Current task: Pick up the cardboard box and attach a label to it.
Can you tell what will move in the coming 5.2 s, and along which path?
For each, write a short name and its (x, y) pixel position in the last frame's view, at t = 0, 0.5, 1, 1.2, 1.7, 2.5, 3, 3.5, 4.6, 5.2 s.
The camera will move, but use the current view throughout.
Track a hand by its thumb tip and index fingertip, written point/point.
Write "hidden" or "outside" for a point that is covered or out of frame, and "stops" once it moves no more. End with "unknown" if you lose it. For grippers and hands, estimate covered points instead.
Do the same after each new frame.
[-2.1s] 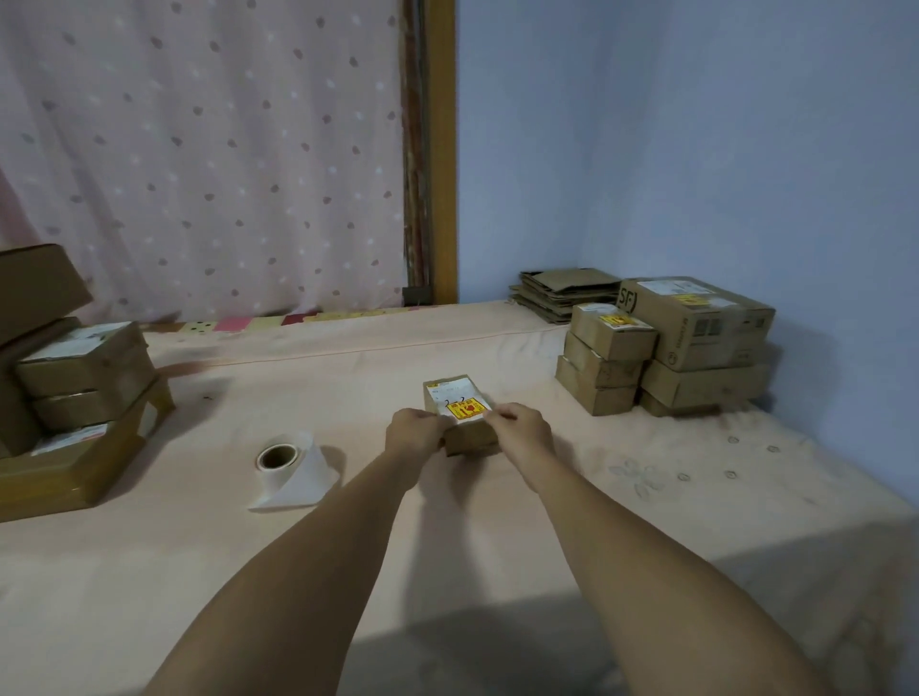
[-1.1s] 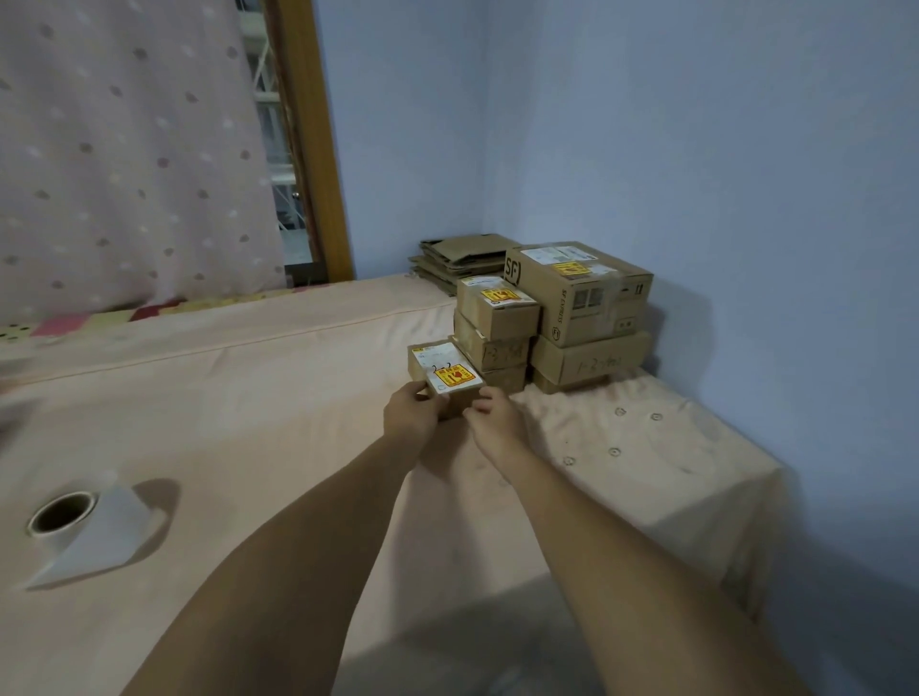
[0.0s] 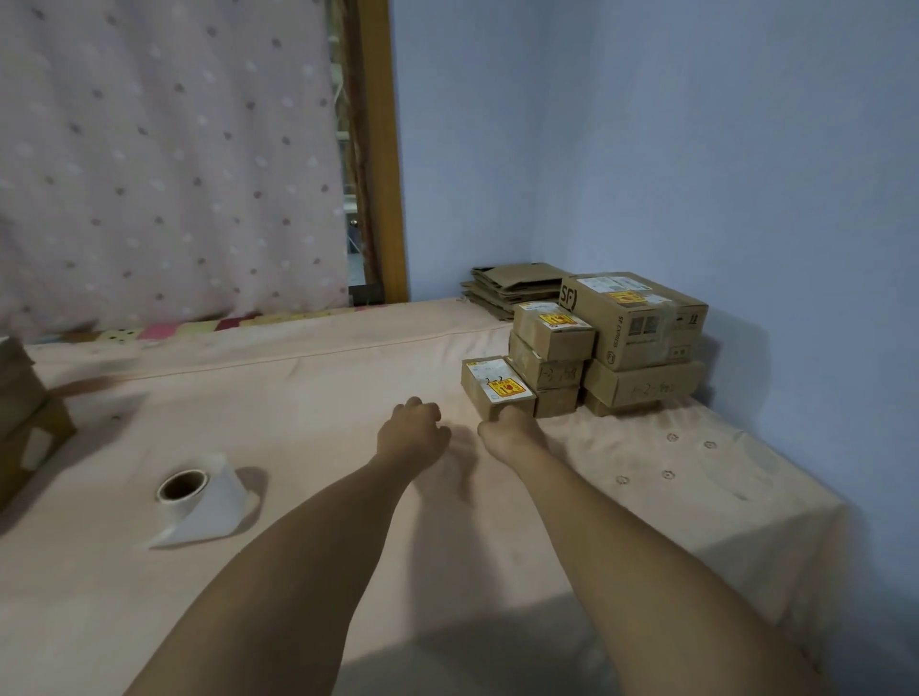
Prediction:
small cardboard box marked 2-3: (13, 367) (13, 367) (13, 367) (13, 367) (13, 367) (13, 367) (13, 367) (13, 367) outside outside
roll of yellow labels with white backing: (187, 495) (187, 495) (172, 514) (169, 511) (179, 498) (80, 493) outside (6, 566) outside outside
left hand: (440, 425)/(436, 417) (225, 457)/(213, 454) (220, 480)/(171, 471) (213, 485)/(171, 479) (185, 506)/(174, 506) (80, 492)/(44, 503) outside outside outside outside
right hand: (486, 427)/(494, 420) (286, 431)/(309, 422) (222, 461)/(237, 470) (213, 469)/(223, 487) (217, 477)/(223, 501) (115, 477)/(107, 483) outside outside outside outside

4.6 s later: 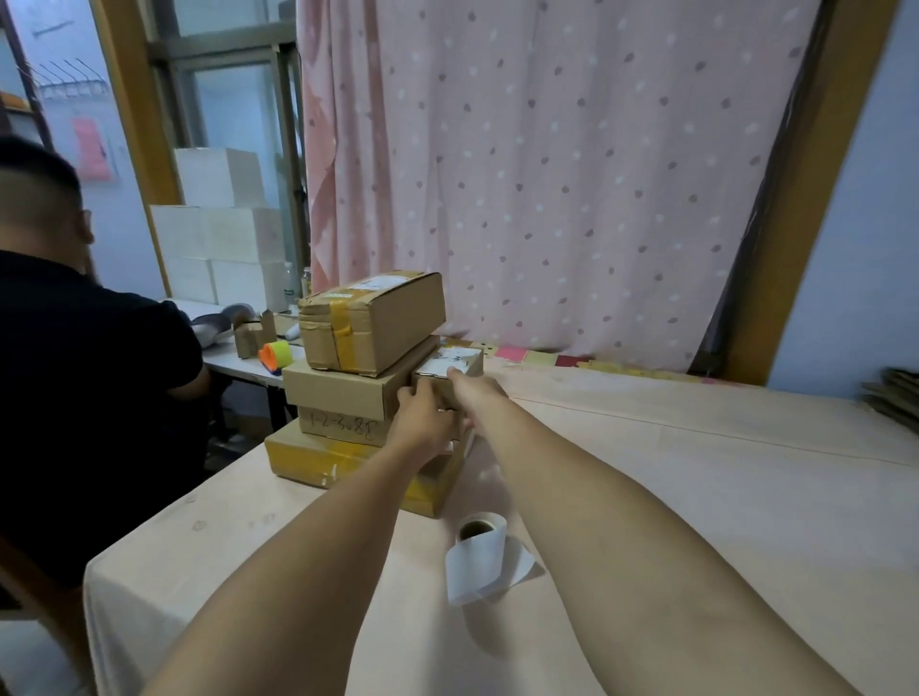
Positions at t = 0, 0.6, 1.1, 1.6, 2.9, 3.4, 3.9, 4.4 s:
small cardboard box marked 2-3: (449, 370) (471, 377) (657, 452) (804, 623) outside stops
roll of yellow labels with white backing: (481, 541) (481, 541) (481, 541) (481, 541) (481, 541) (493, 561) (657, 487) (716, 507)
left hand: (455, 415)/(434, 389) (451, 368)/(447, 378) (628, 464)/(612, 464) (732, 606)/(706, 604) (505, 544)/(478, 513) (508, 529)/(501, 536) (662, 534)/(659, 508) (722, 529)/(722, 525)
right hand: (449, 366)/(462, 387) (491, 377)/(491, 383) (667, 465)/(657, 469) (793, 616)/(795, 609) (672, 543)/(667, 534) (690, 543)/(684, 542) (699, 494)/(686, 498) (731, 509)/(724, 521)

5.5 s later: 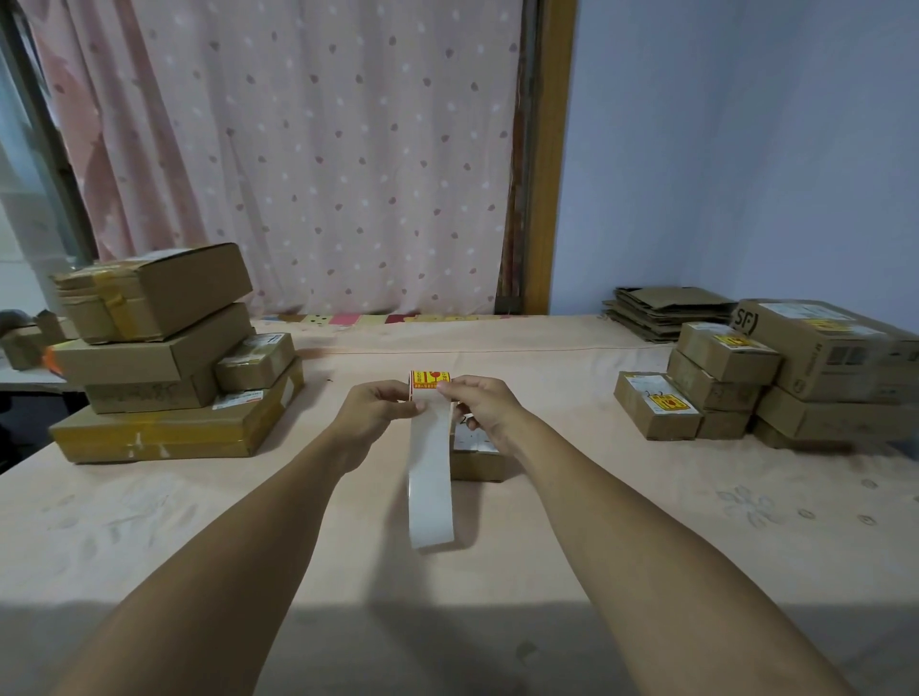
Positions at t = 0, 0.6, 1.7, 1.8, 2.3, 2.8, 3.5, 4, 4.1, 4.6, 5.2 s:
roll of yellow labels with white backing: (429, 387) (430, 398) (411, 411) (407, 415) (355, 457) stops
yellow and red fragile label: (429, 379) (428, 391) (428, 395) (434, 387) (466, 401) (476, 400) (484, 417) (480, 429) (482, 431) (484, 435) (477, 436)
left hand: (424, 406)/(425, 405) (432, 397)/(428, 414) (401, 426)/(402, 428) (396, 433)/(394, 432) (354, 462)/(347, 466) (446, 381)/(452, 413) (471, 410)/(469, 419) (470, 423)/(462, 423) (472, 425)/(464, 423) (475, 430)/(456, 415) (469, 421)/(448, 413)
right hand: (438, 385)/(437, 391) (429, 394)/(429, 379) (447, 380)/(442, 385) (457, 377)/(450, 382) (487, 389)/(482, 401) (490, 399)/(490, 395) (503, 406)/(500, 416) (493, 419)/(500, 430) (490, 421)/(500, 432) (489, 435)/(495, 434) (487, 419)/(493, 434)

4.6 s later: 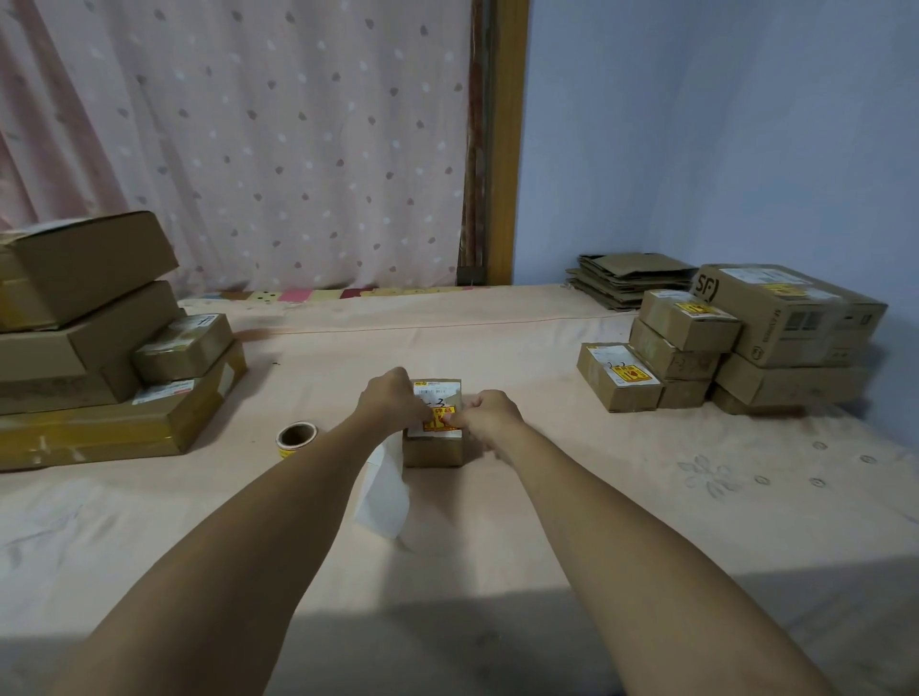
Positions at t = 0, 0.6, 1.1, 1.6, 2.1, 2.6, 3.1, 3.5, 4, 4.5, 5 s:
small cardboard box marked 2-3: (434, 425) (431, 421) (442, 396) (575, 357) (622, 359) (612, 352) (622, 350) stops
yellow and red fragile label: (441, 418) (434, 418) (448, 393) (591, 353) (648, 352) (640, 340) stops
left hand: (430, 413)/(410, 397) (424, 403)/(402, 395) (426, 390)/(424, 390) (578, 373)/(576, 351) (635, 367)/(612, 354) (634, 366)/(612, 357) (601, 383)/(587, 370) (473, 361)/(454, 354) (193, 336)/(180, 335) (181, 359)/(170, 345) (190, 370)/(173, 353)
right hand: (446, 417)/(452, 416) (443, 400)/(451, 414) (469, 395)/(474, 400) (603, 369)/(610, 365) (667, 362)/(677, 365) (659, 369)/(664, 363) (621, 396)/(620, 402) (510, 357)/(521, 360) (243, 323)/(266, 313) (176, 349)/(192, 344) (187, 345)/(204, 347)

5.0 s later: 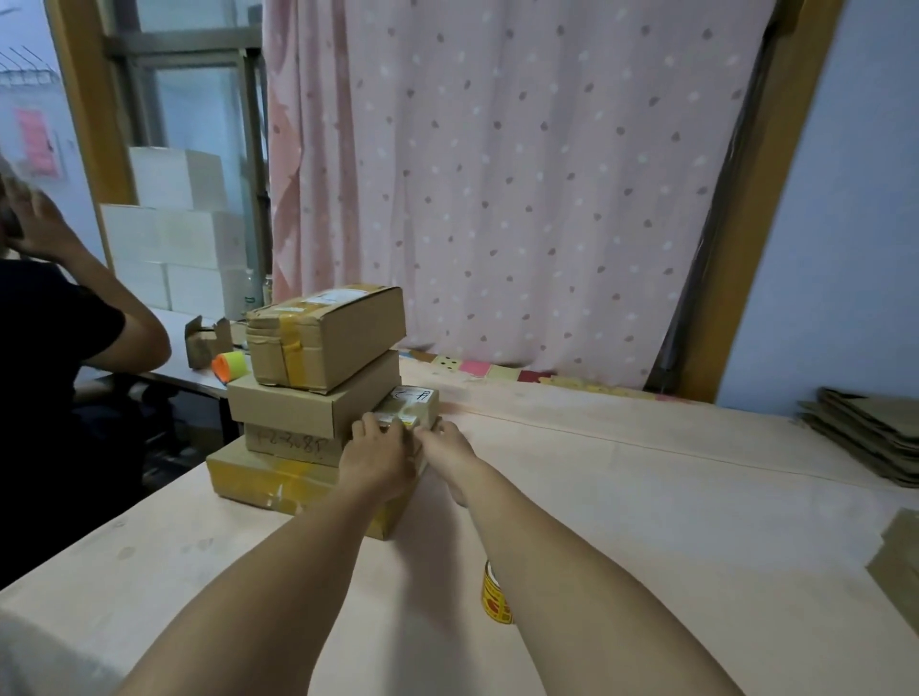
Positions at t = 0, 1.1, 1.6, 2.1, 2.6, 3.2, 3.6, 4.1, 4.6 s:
small cardboard box marked 4-2: (406, 412) (527, 440) (662, 558) (764, 630) (762, 670) stops
roll of yellow labels with white backing: (498, 593) (498, 593) (498, 593) (498, 593) (502, 587) (568, 481) (579, 483) (621, 479) (616, 481)
left hand: (410, 454)/(398, 431) (500, 441)/(478, 411) (613, 492)/(645, 451) (559, 529)/(555, 531) (522, 554)/(520, 536) (576, 466)/(558, 447) (567, 451)/(556, 457) (630, 506)/(605, 457) (621, 500)/(613, 471)
right hand: (416, 430)/(424, 431) (545, 441)/(565, 441) (660, 523)/(659, 518) (747, 586)/(756, 607) (737, 564)/(740, 559) (629, 481)/(624, 494) (600, 511)/(595, 499) (665, 443)/(643, 479) (644, 479)/(645, 477)

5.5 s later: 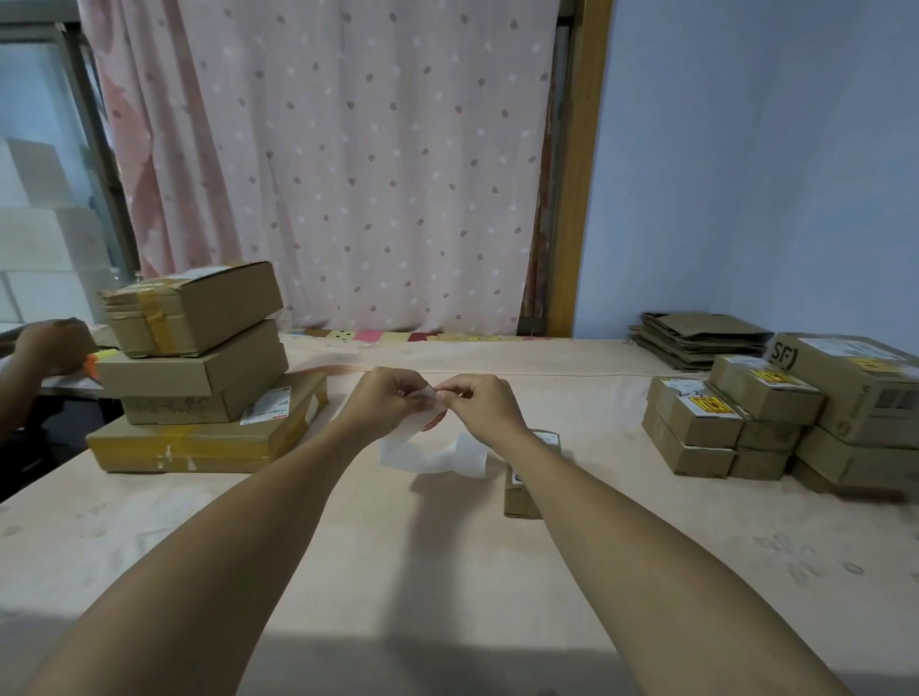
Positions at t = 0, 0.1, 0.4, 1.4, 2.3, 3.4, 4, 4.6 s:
small cardboard box marked 4-2: (527, 478) (527, 478) (527, 478) (527, 478) (527, 478) (527, 478) (538, 474) (627, 395)
roll of yellow labels with white backing: (424, 410) (424, 411) (410, 428) (407, 477) (396, 471) stops
yellow and red fragile label: (432, 393) (434, 395) (447, 395) (502, 412) (548, 438) (541, 467) (539, 468) (625, 398)
left hand: (438, 404)/(434, 402) (431, 408)/(432, 407) (410, 423)/(410, 406) (450, 436)/(430, 445) (535, 428)/(539, 425) (529, 455)/(519, 450) (521, 458)/(514, 467) (623, 428)/(620, 410)
right hand: (442, 392)/(435, 394) (443, 396)/(435, 397) (466, 384)/(460, 387) (523, 408)/(519, 412) (557, 437)/(560, 441) (549, 464)/(571, 461) (547, 456)/(547, 468) (635, 413)/(650, 407)

